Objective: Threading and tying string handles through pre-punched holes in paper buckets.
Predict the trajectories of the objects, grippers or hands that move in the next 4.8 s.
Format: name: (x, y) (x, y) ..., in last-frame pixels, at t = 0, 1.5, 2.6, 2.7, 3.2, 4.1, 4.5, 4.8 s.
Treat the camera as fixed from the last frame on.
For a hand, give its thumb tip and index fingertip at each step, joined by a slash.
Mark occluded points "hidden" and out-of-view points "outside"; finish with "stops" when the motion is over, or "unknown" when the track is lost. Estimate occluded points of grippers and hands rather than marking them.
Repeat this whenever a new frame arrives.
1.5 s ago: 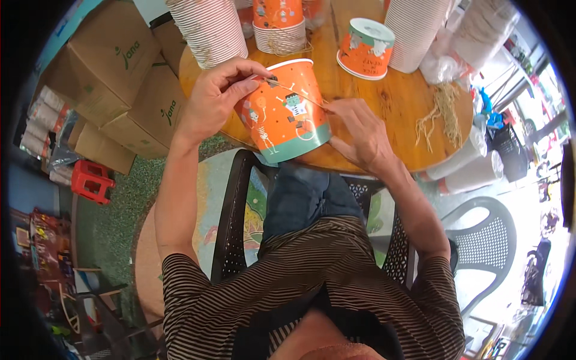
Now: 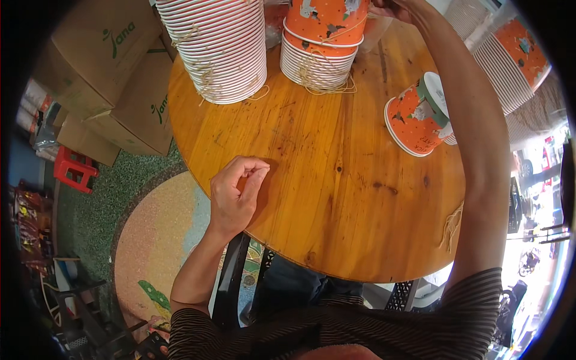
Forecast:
orange paper bucket with string handle: (326, 20) hidden (349, 27) stops
orange paper bucket: (418, 113) (418, 113) (418, 113) (426, 111) (427, 112) (424, 113) (429, 111) (439, 106)
left hand: (263, 168)/(263, 167) (274, 158)/(272, 154) (295, 167)/(296, 163) (343, 171)/(343, 166) (402, 155)/(408, 142) (401, 151)/(402, 138) (400, 150)/(403, 137) (400, 150)/(397, 137)
right hand: outside (285, 334)/(258, 316) (464, 132)/(467, 120) (454, 125)/(457, 116) (453, 122)/(464, 110) (445, 111)/(448, 106) (449, 109)/(452, 106) (472, 95)/(467, 95)

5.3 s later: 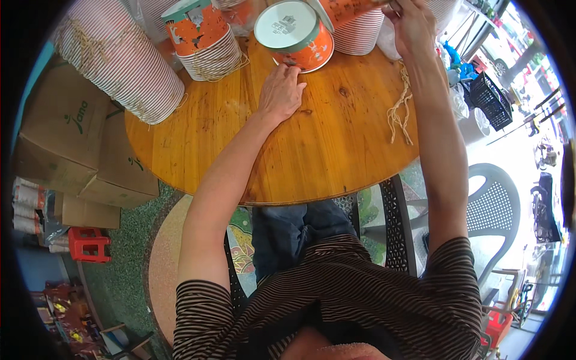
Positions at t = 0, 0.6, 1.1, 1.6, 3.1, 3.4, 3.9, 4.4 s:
orange paper bucket: (351, 9) (357, 62) (249, 118) (244, 126) stops
piece of twine: hidden hidden hidden hidden (400, 112) (397, 170) (346, 173) (361, 171)
left hand: (305, 84)/(300, 71) (298, 59)/(292, 43) (256, 144)/(264, 118) (311, 183)/(315, 176) (394, 121)/(388, 119) (363, 223)/(360, 222) (302, 213)/(300, 216) (304, 214)/(305, 216)
right hand: outside (421, 85)/(411, 82) (383, 160)/(383, 157) (400, 125)/(404, 121) (396, 69)/(404, 67) (403, 71)/(409, 68) (385, 127)/(385, 105) (330, 201)/(323, 196)

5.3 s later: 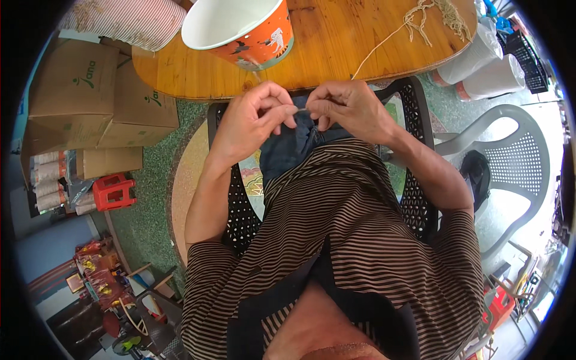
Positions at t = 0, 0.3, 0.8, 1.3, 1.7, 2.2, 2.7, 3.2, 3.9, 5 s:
piece of twine: (362, 63) (370, 57) (367, 58) (365, 60) (376, 47) (374, 48) stops
left hand: (294, 107)/(290, 107) (273, 98)/(270, 89) (303, 102)/(299, 100) (298, 111)/(294, 116) (238, 44)/(222, 30) (265, 64)/(257, 42) (271, 67)/(263, 43) (273, 67)/(266, 43) (275, 67)/(267, 45) (257, 56)/(273, 42)
right hand: (312, 104)/(312, 110) (330, 79)/(324, 90) (323, 86)/(320, 95) (312, 114)/(312, 106) (310, 69)/(311, 71) (292, 64)/(295, 67) (297, 65)/(299, 67) (297, 64)/(298, 68) (294, 64)/(296, 68) (285, 65)/(288, 65)

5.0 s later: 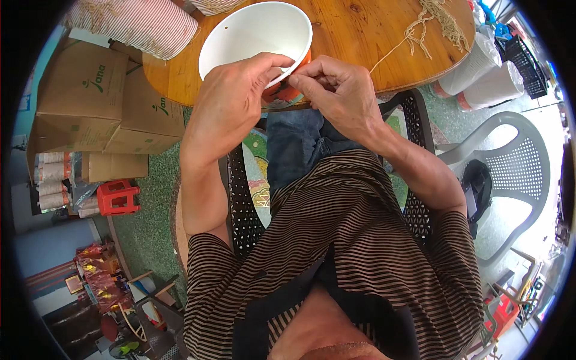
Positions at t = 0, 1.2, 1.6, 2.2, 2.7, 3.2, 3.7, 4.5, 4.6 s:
orange paper bucket: (258, 47) (246, 34) (253, 36) (253, 36) (253, 36) (253, 36) (253, 36) (261, 32) (267, 32)
piece of twine: (375, 66) (346, 58) (318, 49) (340, 51) (326, 51) (326, 57) (322, 63) (319, 73) (315, 75)
left hand: (269, 70)/(284, 57) (289, 37)/(299, 49) (312, 27)/(310, 27) (322, 50)/(317, 53) (319, 46)/(317, 53) (320, 51)/(320, 52) (319, 65)/(328, 47) (312, 65)/(315, 62) (313, 65)/(316, 62)
right hand: (295, 79)/(297, 80) (294, 86)/(294, 59) (329, 52)/(327, 34) (362, 43)/(345, 50) (321, 74)/(319, 65) (329, 66)/(322, 67) (333, 61)/(325, 70) (325, 69)/(313, 65) (323, 70)/(315, 66)

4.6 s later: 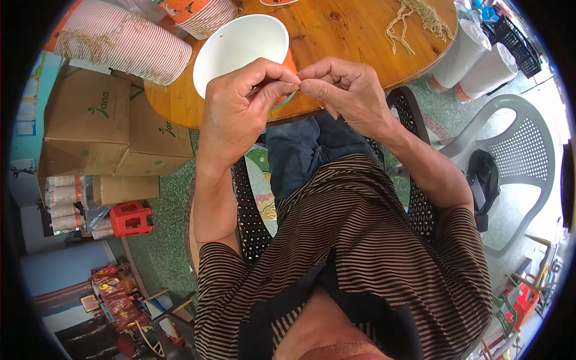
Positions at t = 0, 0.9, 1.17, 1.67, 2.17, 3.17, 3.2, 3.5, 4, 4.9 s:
left hand: (292, 80)/(294, 77) (292, 81)/(291, 81) (292, 81)/(291, 80) (290, 80)/(290, 78) (292, 80)/(290, 76) (289, 78)/(288, 76) (289, 79)/(289, 76) (292, 82)/(288, 82) (288, 84)/(290, 62) (286, 75)/(280, 60)
right hand: (304, 83)/(297, 80) (302, 87)/(299, 83) (302, 87)/(303, 84) (303, 85)/(300, 82) (307, 84)/(306, 84) (306, 88)/(305, 85) (306, 88)/(305, 85) (307, 88)/(307, 84) (306, 90)/(304, 84) (308, 94)/(304, 83)

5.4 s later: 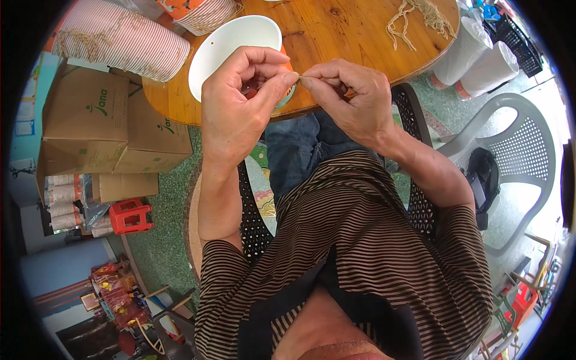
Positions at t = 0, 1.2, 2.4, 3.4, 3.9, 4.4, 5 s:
piece of twine: (301, 77) (297, 74) (306, 77) hidden hidden (279, 97) (279, 98)
left hand: (293, 73)/(286, 59) (275, 69)/(274, 57) (295, 80)/(288, 76) (274, 91)/(269, 88) (277, 101)/(267, 97) (326, 142)/(324, 140) (328, 142)/(321, 138)
right hand: (306, 82)/(309, 77) (317, 72)/(318, 75) (316, 65)/(311, 67) (317, 69)/(315, 74) (314, 83)/(313, 87) (306, 94)/(309, 97) (306, 94)/(310, 97)

